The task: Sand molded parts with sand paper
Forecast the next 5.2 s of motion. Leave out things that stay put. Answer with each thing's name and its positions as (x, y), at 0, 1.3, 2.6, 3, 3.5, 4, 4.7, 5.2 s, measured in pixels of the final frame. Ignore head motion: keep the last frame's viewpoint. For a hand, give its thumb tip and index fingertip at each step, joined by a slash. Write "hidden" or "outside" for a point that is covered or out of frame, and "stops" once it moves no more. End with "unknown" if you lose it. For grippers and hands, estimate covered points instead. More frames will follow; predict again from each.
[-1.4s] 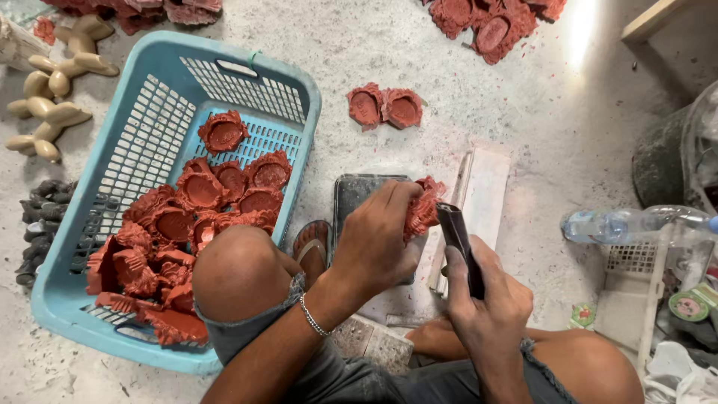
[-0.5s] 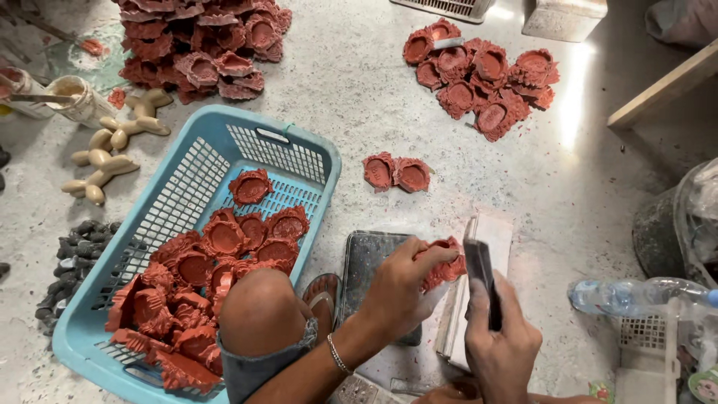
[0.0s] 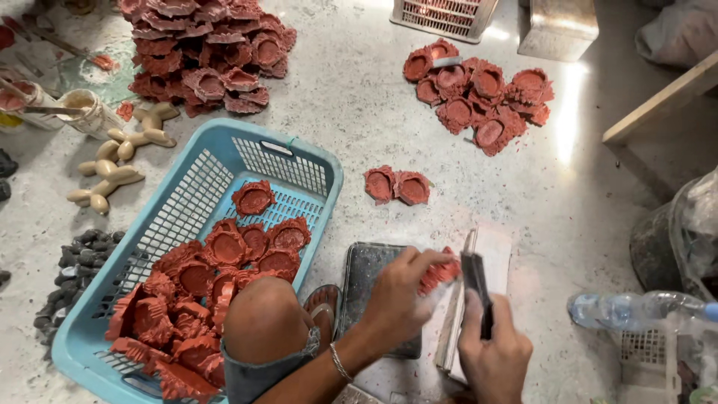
right hand: (472, 299)/(475, 304) (471, 292)/(473, 293) (465, 302)/(469, 305) (464, 298)/(469, 304) (463, 299)/(467, 305) (467, 293)/(472, 300) (469, 290)/(471, 292) (472, 288)/(475, 287)

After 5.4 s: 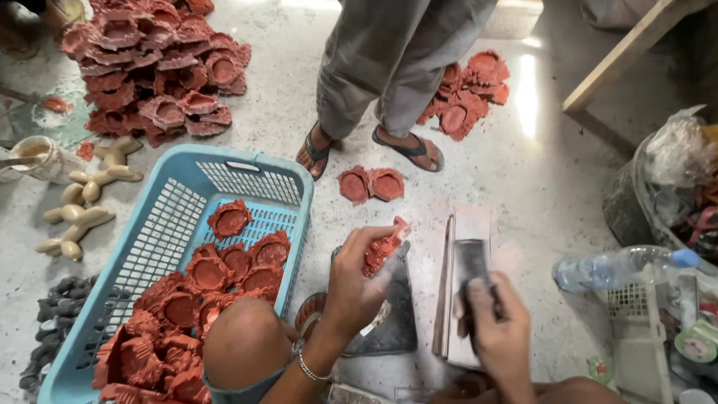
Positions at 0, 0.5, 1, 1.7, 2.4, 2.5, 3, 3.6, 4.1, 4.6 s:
red molded part: (384, 248) (391, 258) (400, 270) (412, 265) (409, 268) (405, 265) (417, 272) (394, 254) (399, 262) (417, 267)
folded dark sandpaper: (473, 277) (465, 268) (462, 269) (450, 251) (439, 261) (434, 267) (451, 257) (445, 274) (438, 275) (457, 268)
left hand: (394, 260)/(397, 233) (414, 263)/(411, 248) (428, 274)/(425, 259) (418, 275)/(422, 248) (419, 281)/(422, 254) (411, 280)/(415, 254) (420, 291)/(428, 257) (411, 258)/(410, 236) (409, 269)/(420, 247) (422, 285)/(431, 254)
right hand: (472, 284)/(461, 297) (468, 286)/(464, 265) (463, 282)/(463, 259) (453, 259)/(451, 286) (443, 271)/(441, 301) (438, 276)/(436, 300) (451, 264)/(444, 285) (449, 286)/(444, 306) (449, 276)/(440, 317) (465, 271)/(449, 301)

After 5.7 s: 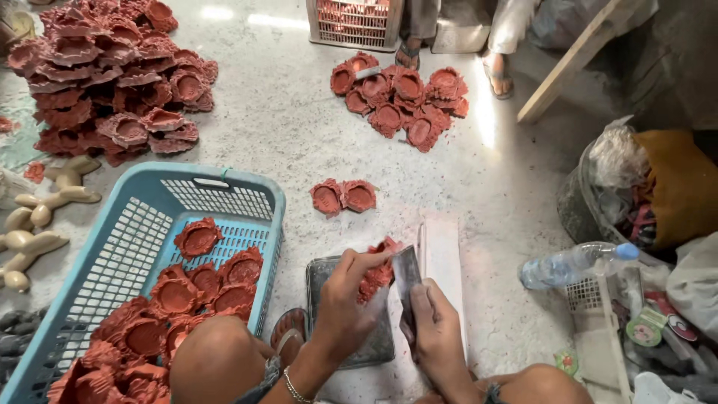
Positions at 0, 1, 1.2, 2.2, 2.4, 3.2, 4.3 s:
red molded part: (378, 270) (380, 276) (377, 266) (345, 260) (347, 261) (377, 273) (389, 281)
folded dark sandpaper: (408, 282) (414, 268) (412, 268) (420, 281) (408, 286) (409, 271) (417, 262)
left hand: (382, 288)/(387, 256) (387, 287)/(389, 262) (382, 280)/(383, 254) (361, 264)/(355, 243) (365, 260)/(357, 244) (389, 278)/(387, 263) (394, 299)/(396, 268)
right hand: (415, 286)/(414, 317) (410, 276)/(414, 287) (410, 275)/(408, 291) (425, 289)/(421, 305) (416, 296)/(402, 304) (404, 282)/(406, 243) (413, 269)/(413, 233)

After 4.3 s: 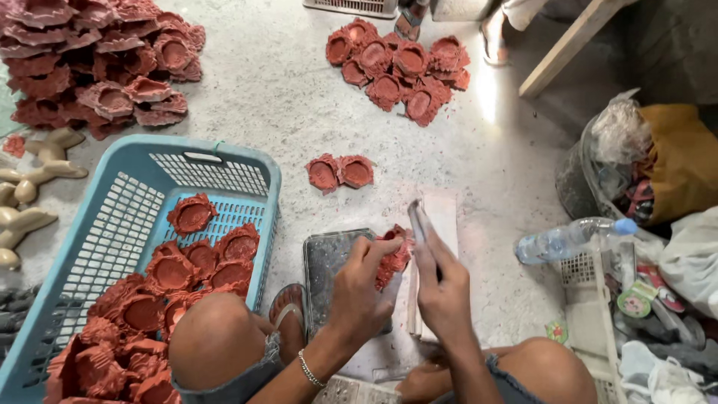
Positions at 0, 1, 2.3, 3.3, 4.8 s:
red molded part: (392, 257) (385, 248) (375, 248) (402, 254) (386, 245)
folded dark sandpaper: (421, 238) (421, 251) (434, 253) (476, 245) (430, 237)
left hand: (396, 275)/(399, 244) (395, 258)/(396, 234) (394, 251)/(390, 232) (408, 268)/(419, 229) (396, 262)/(401, 234)
right hand: (418, 245)/(417, 208) (428, 257)/(415, 228) (428, 268)/(433, 231) (440, 249)/(439, 242) (428, 237)/(434, 233)

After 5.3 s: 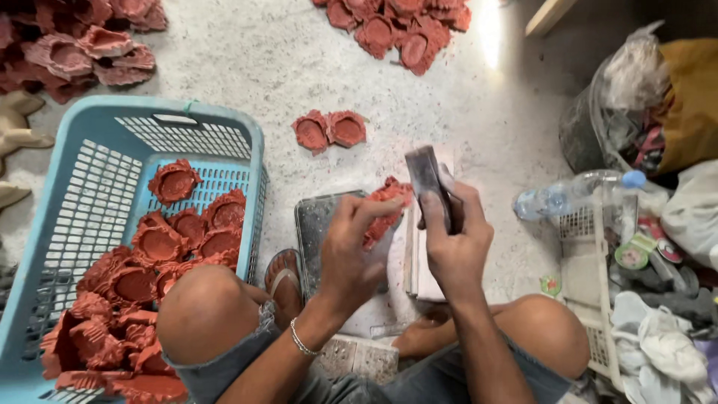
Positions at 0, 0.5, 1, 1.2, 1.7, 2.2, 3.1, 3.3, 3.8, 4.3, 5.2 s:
red molded part: (385, 210) (387, 223) (380, 219) (392, 223) (394, 227) (396, 223) (370, 207) (366, 202) (371, 209) (381, 214) (375, 212)
folded dark sandpaper: (429, 187) (484, 210) (427, 211) (534, 192) (446, 220) (442, 204) (412, 228) (410, 223) (411, 218) (471, 207) (468, 219)
left hand: (394, 231)/(400, 205) (402, 236)/(400, 207) (394, 238)/(393, 211) (397, 243)/(392, 221) (405, 245)/(402, 227) (404, 242)/(405, 228) (370, 228)/(372, 204) (372, 226)/(369, 200) (375, 228)/(376, 203) (387, 235)/(382, 205) (378, 227)/(367, 213)
right hand: (429, 191)/(439, 182) (490, 218)/(509, 188) (424, 224)/(432, 196) (522, 196)/(558, 154) (451, 249)/(440, 199) (445, 222)/(426, 204) (402, 236)/(413, 210) (404, 233)/(410, 210) (404, 224)/(410, 203) (477, 209)/(495, 173) (463, 241)/(489, 189)

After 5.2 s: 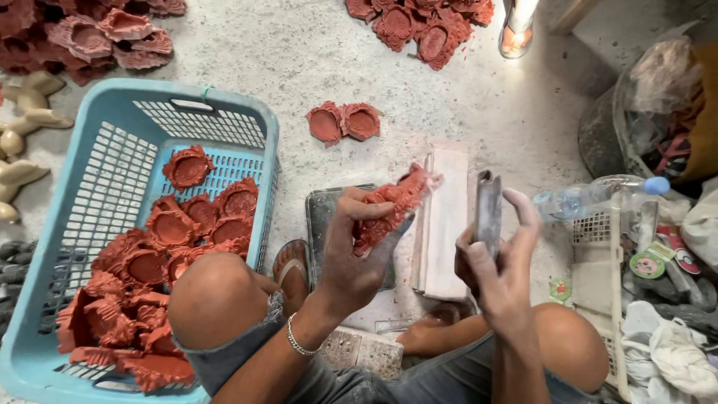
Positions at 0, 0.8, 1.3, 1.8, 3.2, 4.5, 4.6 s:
red molded part: (394, 206) (390, 212) (378, 193) (398, 210) (403, 228) (396, 224) (393, 219)
folded dark sandpaper: (488, 218) (429, 223) (456, 249) (451, 248) (450, 220) (448, 240) (443, 236)
left hand: (396, 221)/(386, 207) (400, 224)/(391, 207) (381, 209)/(370, 188) (396, 227)/(387, 202) (410, 233)/(415, 210) (411, 235)/(404, 210) (407, 224)/(402, 201)
right hand: (482, 240)/(511, 188) (445, 248)/(436, 203) (454, 261)/(447, 225) (439, 260)/(451, 218) (446, 239)/(470, 207) (445, 262)/(452, 212) (440, 252)/(438, 208)

